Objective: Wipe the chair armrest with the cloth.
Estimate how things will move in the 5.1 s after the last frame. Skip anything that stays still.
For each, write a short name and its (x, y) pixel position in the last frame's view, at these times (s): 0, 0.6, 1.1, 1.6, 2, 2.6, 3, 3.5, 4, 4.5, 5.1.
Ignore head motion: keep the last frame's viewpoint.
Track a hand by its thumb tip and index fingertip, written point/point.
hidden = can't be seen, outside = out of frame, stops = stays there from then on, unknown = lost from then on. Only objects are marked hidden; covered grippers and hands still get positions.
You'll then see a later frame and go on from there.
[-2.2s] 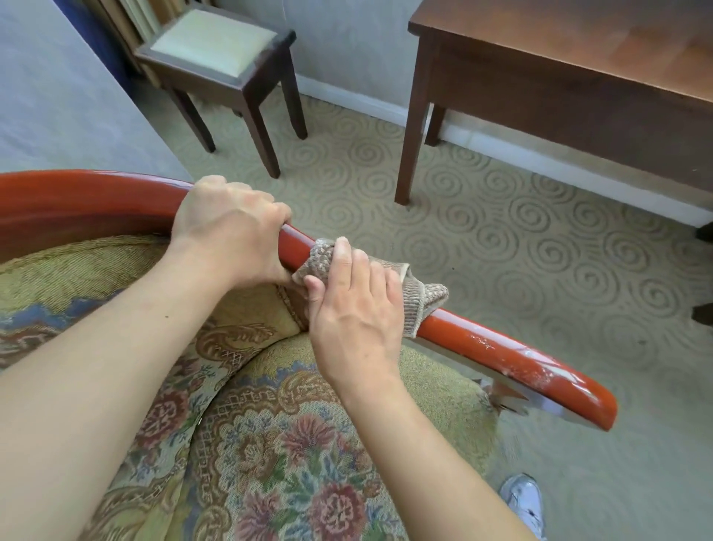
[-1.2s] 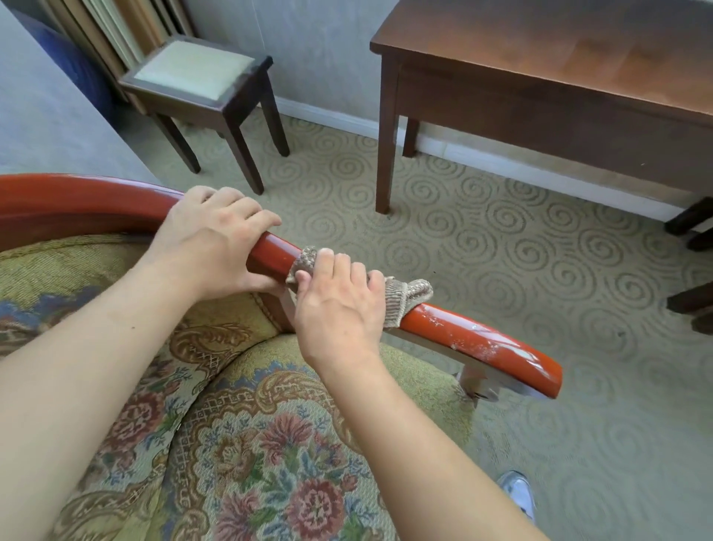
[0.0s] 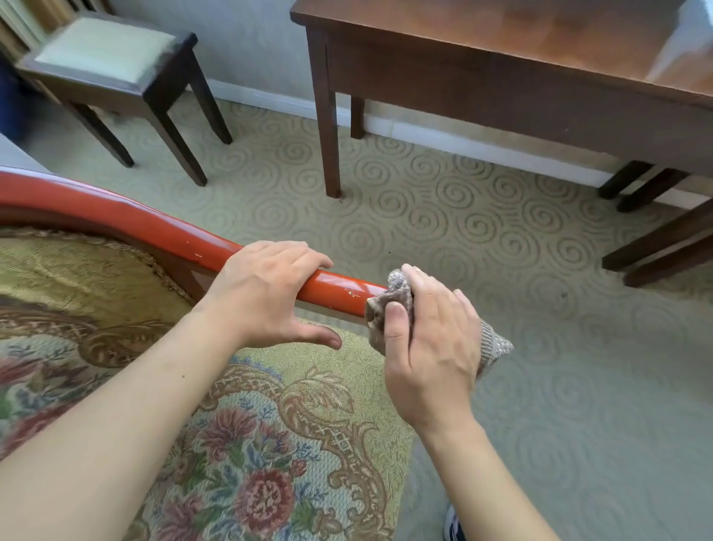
brown knitted cloth: (429, 323) (428, 320) (404, 307) (443, 329) (415, 312) (408, 307) (426, 320) (284, 272) (252, 259) (378, 299) (423, 313)
left hand: (346, 344)/(325, 267) (342, 340)/(325, 234) (315, 277)/(325, 257) (346, 325)/(315, 276) (340, 319)/(325, 267) (322, 282)/(328, 251) (227, 276)/(210, 204) (148, 242)/(110, 190) (146, 238)/(104, 192) (171, 257)/(149, 199) (291, 316)/(298, 258)
right hand: (398, 303)/(405, 272) (368, 300)/(397, 296) (311, 273)/(334, 284) (385, 290)/(401, 292) (351, 295)/(375, 281) (319, 272)/(337, 277) (370, 280)/(382, 282) (191, 223)/(210, 240) (156, 219)/(189, 235) (291, 255)/(306, 281) (369, 283)/(374, 299)

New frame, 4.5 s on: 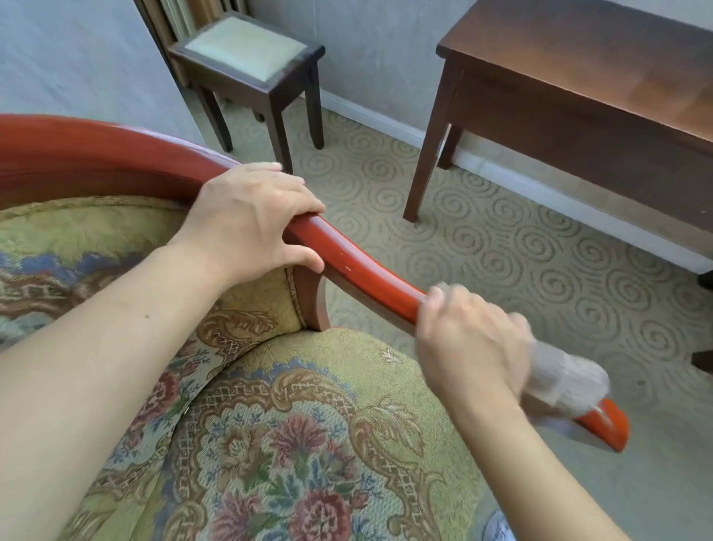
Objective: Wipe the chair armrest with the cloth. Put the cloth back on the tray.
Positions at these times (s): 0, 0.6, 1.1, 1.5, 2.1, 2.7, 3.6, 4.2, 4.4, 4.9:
brown knitted cloth: (533, 363) (576, 390) (535, 360) (579, 408) hidden hidden hidden outside outside outside
left hand: (324, 265)/(314, 204) (411, 348)/(435, 292) (423, 341)/(440, 291) (495, 375)/(477, 300) unknown
right hand: (440, 290)/(443, 319) (522, 341)/(509, 355) (459, 293)/(457, 320) (604, 363)/(582, 395) unknown

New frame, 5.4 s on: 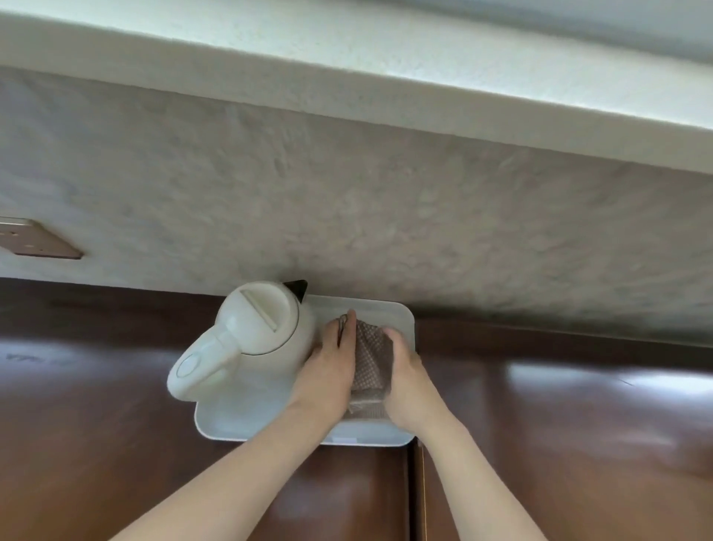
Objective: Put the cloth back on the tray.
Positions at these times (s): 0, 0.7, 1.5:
brown knitted cloth: (368, 366) (364, 343) (361, 359)
left hand: (338, 373)/(346, 305) (349, 393)/(364, 365) (341, 412)/(337, 370)
right hand: (389, 386)/(382, 325) (376, 386)/(371, 375) (357, 424)/(378, 389)

